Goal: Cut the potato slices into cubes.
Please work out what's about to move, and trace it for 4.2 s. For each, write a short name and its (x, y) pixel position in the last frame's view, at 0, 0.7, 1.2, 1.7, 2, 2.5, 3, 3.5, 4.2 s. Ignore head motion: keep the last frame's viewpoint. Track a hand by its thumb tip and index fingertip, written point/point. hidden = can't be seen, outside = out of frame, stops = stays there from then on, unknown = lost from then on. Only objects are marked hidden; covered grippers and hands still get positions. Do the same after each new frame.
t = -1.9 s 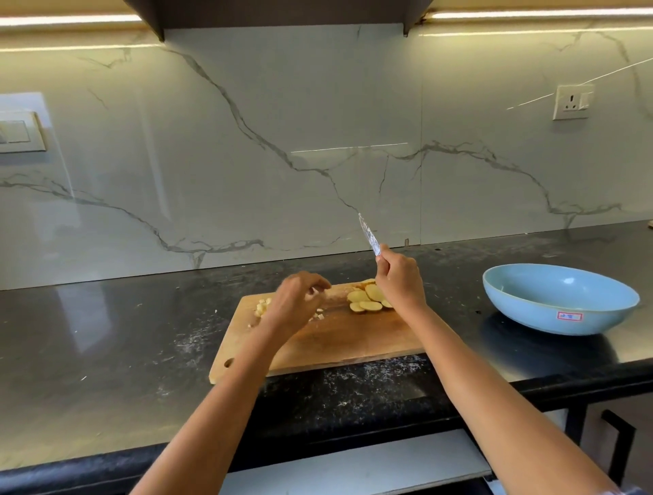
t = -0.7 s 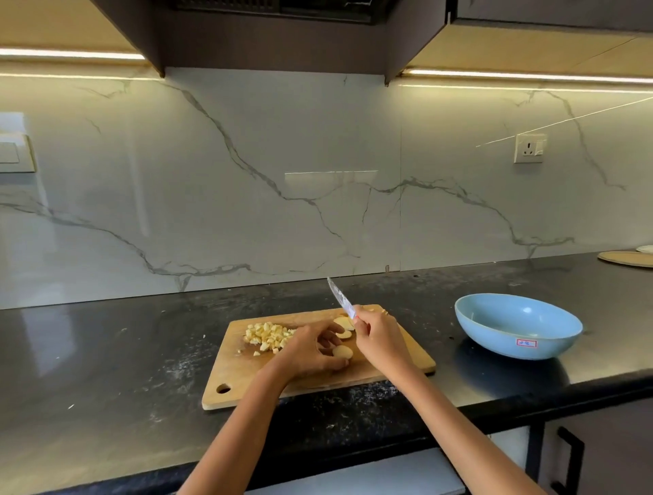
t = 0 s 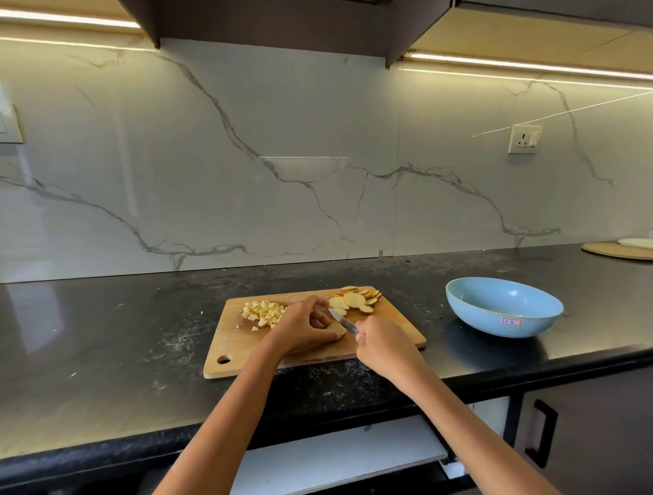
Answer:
small knife with red handle: (351, 328) (356, 340) (356, 337) (363, 330) (373, 328) (359, 334) (346, 332) (354, 339) (368, 330)
left hand: (343, 331)/(332, 302) (341, 332)/(344, 309) (344, 332)/(357, 312) (343, 331)/(345, 310) (344, 333)/(336, 306) (349, 337)/(336, 304) (346, 335)/(334, 300) (348, 334)/(344, 312) (347, 336)/(337, 308)
right hand: (362, 333)/(364, 350) (368, 355)/(365, 353) (366, 349)/(362, 343) (376, 334)/(378, 345) (384, 332)/(392, 344) (369, 339)/(370, 348) (361, 342)/(353, 340) (369, 357)/(360, 351) (381, 336)/(378, 339)

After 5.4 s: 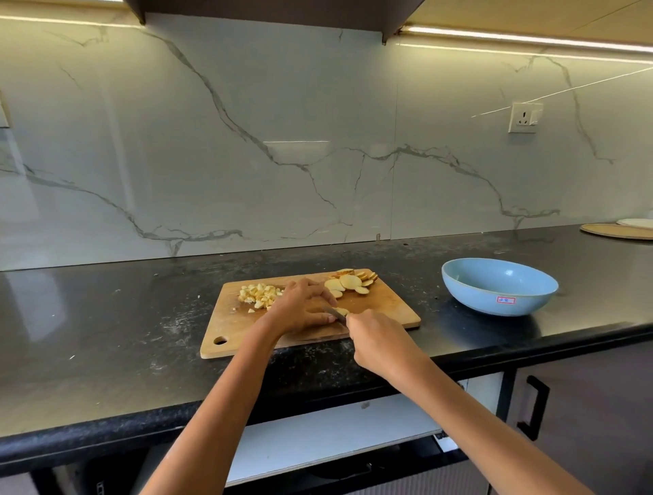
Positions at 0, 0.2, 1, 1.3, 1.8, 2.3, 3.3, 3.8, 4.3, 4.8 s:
small knife with red handle: (342, 317) (344, 322) (374, 315) (367, 322) (369, 313) (364, 319) (337, 311) (354, 317) (336, 315) (337, 316)
left hand: (336, 317)/(336, 306) (336, 317)/(336, 311) (326, 312)/(347, 307) (333, 313)/(341, 305) (339, 313)/(344, 301) (342, 314)/(342, 306) (332, 313)/(329, 297) (335, 313)/(327, 293) (326, 318)/(323, 302) (326, 316)/(324, 302)
right hand: (356, 333)/(349, 327) (357, 337)/(348, 330) (385, 322)/(388, 331) (375, 329)/(375, 334) (375, 319)/(375, 321) (372, 327)/(371, 330) (348, 326)/(342, 319) (364, 330)/(358, 325) (347, 327)/(342, 324) (349, 332)/(342, 328)

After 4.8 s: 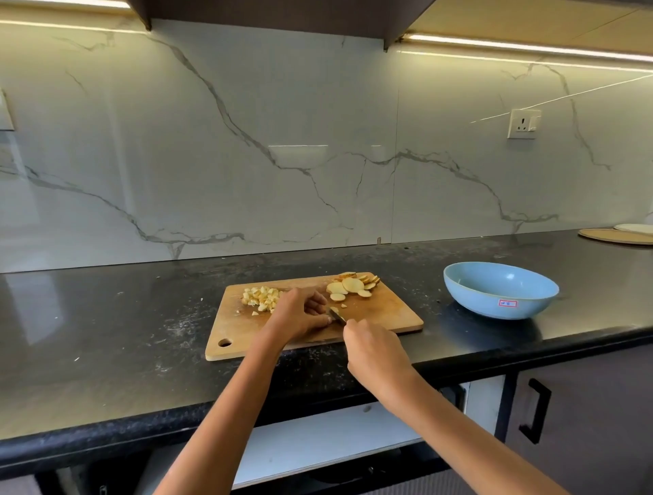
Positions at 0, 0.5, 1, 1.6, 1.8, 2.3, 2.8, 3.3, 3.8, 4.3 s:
small knife with red handle: (341, 318) (342, 317) (331, 316) (352, 315) (368, 293) (344, 240) (360, 241) (364, 240) (361, 243) (348, 295)
left hand: (330, 319)/(328, 305) (325, 319)/(321, 299) (323, 319)/(320, 303) (311, 297)/(320, 274) (326, 297)/(327, 275) (336, 298)/(331, 300) (316, 298)/(309, 295) (353, 295)/(341, 279) (343, 309)/(341, 292) (335, 307)/(332, 283)
right hand: (353, 335)/(346, 331) (352, 327)/(351, 329) (337, 330)/(332, 321) (362, 314)/(357, 319) (381, 296)/(379, 310) (346, 246)/(348, 234) (361, 246)/(365, 237) (364, 242)/(368, 236) (361, 246)/(364, 239) (358, 299)/(359, 318)

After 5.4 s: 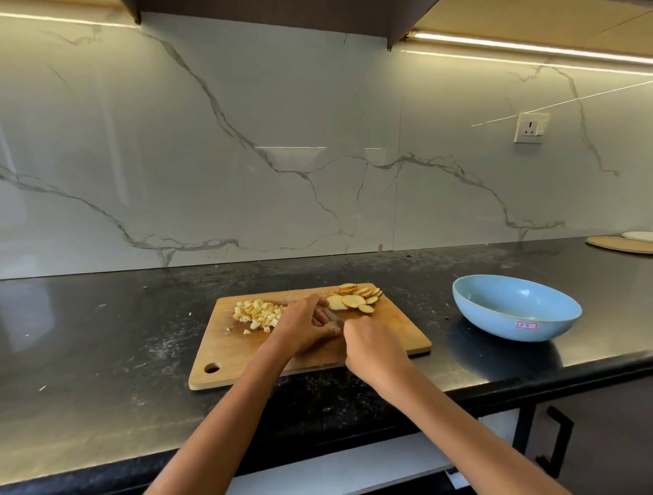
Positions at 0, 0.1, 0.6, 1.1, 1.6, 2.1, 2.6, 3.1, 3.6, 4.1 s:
small knife with red handle: (338, 322) (341, 325) (348, 333) (372, 324) (376, 317) (355, 335) (344, 332) (357, 341) (367, 341) (368, 346)
left hand: (340, 326)/(330, 302) (340, 325)/(335, 298) (344, 327)/(352, 320) (345, 327)/(345, 310) (351, 328)/(335, 303) (333, 326)/(326, 304) (333, 327)/(327, 300) (332, 329)/(330, 306) (325, 320)/(336, 308) (323, 320)/(347, 327)
right hand: (349, 338)/(344, 333) (354, 343)/(346, 336) (357, 350)/(351, 335) (382, 327)/(392, 344) (381, 322)/(372, 327) (364, 338)/(361, 340) (357, 351)/(349, 344) (370, 353)/(363, 349) (377, 347)/(374, 347) (379, 355)/(375, 354)

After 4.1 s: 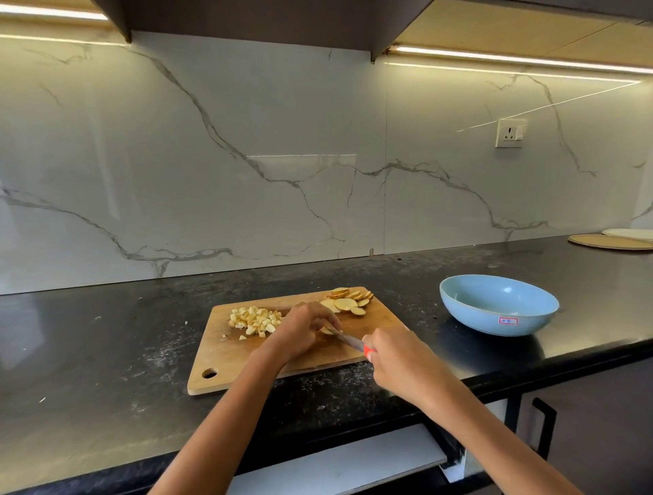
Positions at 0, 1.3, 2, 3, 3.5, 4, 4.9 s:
small knife with red handle: (359, 346) (361, 342) (361, 330) (352, 340) (354, 346) (347, 341) (352, 337)
left hand: (317, 324)/(339, 329) (330, 332)/(338, 323) (329, 339)/(331, 325) (331, 335)/(332, 330) (332, 334)/(332, 332) (328, 335)/(330, 330) (320, 328)/(326, 322)
right hand: (370, 354)/(366, 354) (375, 348)/(371, 342) (365, 345)/(368, 334) (360, 350)/(363, 344) (370, 361)/(365, 358) (354, 353)/(357, 346) (360, 347)/(363, 342)

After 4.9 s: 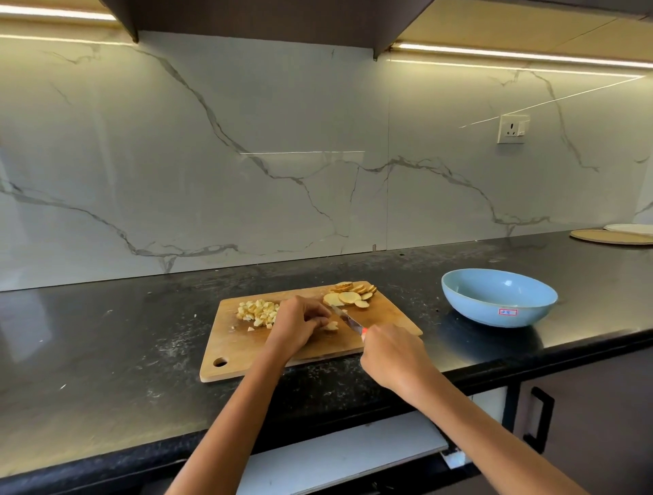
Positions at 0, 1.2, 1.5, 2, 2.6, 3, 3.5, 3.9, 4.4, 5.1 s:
small knife with red handle: (357, 328) (344, 337) (358, 331) (373, 307) (348, 245) (372, 243) (371, 246) (363, 248) stops
potato slice: hidden hidden hidden (333, 300) (333, 300) (333, 300) (333, 300) (333, 300) (334, 300) (317, 317)
left hand: (325, 320)/(331, 314) (323, 321)/(329, 318) (318, 318)/(338, 290) (318, 301)/(322, 284) (321, 302)/(320, 307) (273, 283)/(279, 285) (257, 281)/(266, 278) (269, 284)/(273, 266) (332, 287)/(335, 275) (313, 308)/(320, 296)
right hand: (365, 337)/(368, 333) (359, 355)/(355, 353) (368, 338)/(365, 333) (385, 309)/(386, 317) (352, 252)/(347, 265) (374, 250)/(366, 264) (374, 252)/(367, 266) (366, 253)/(362, 265) stops

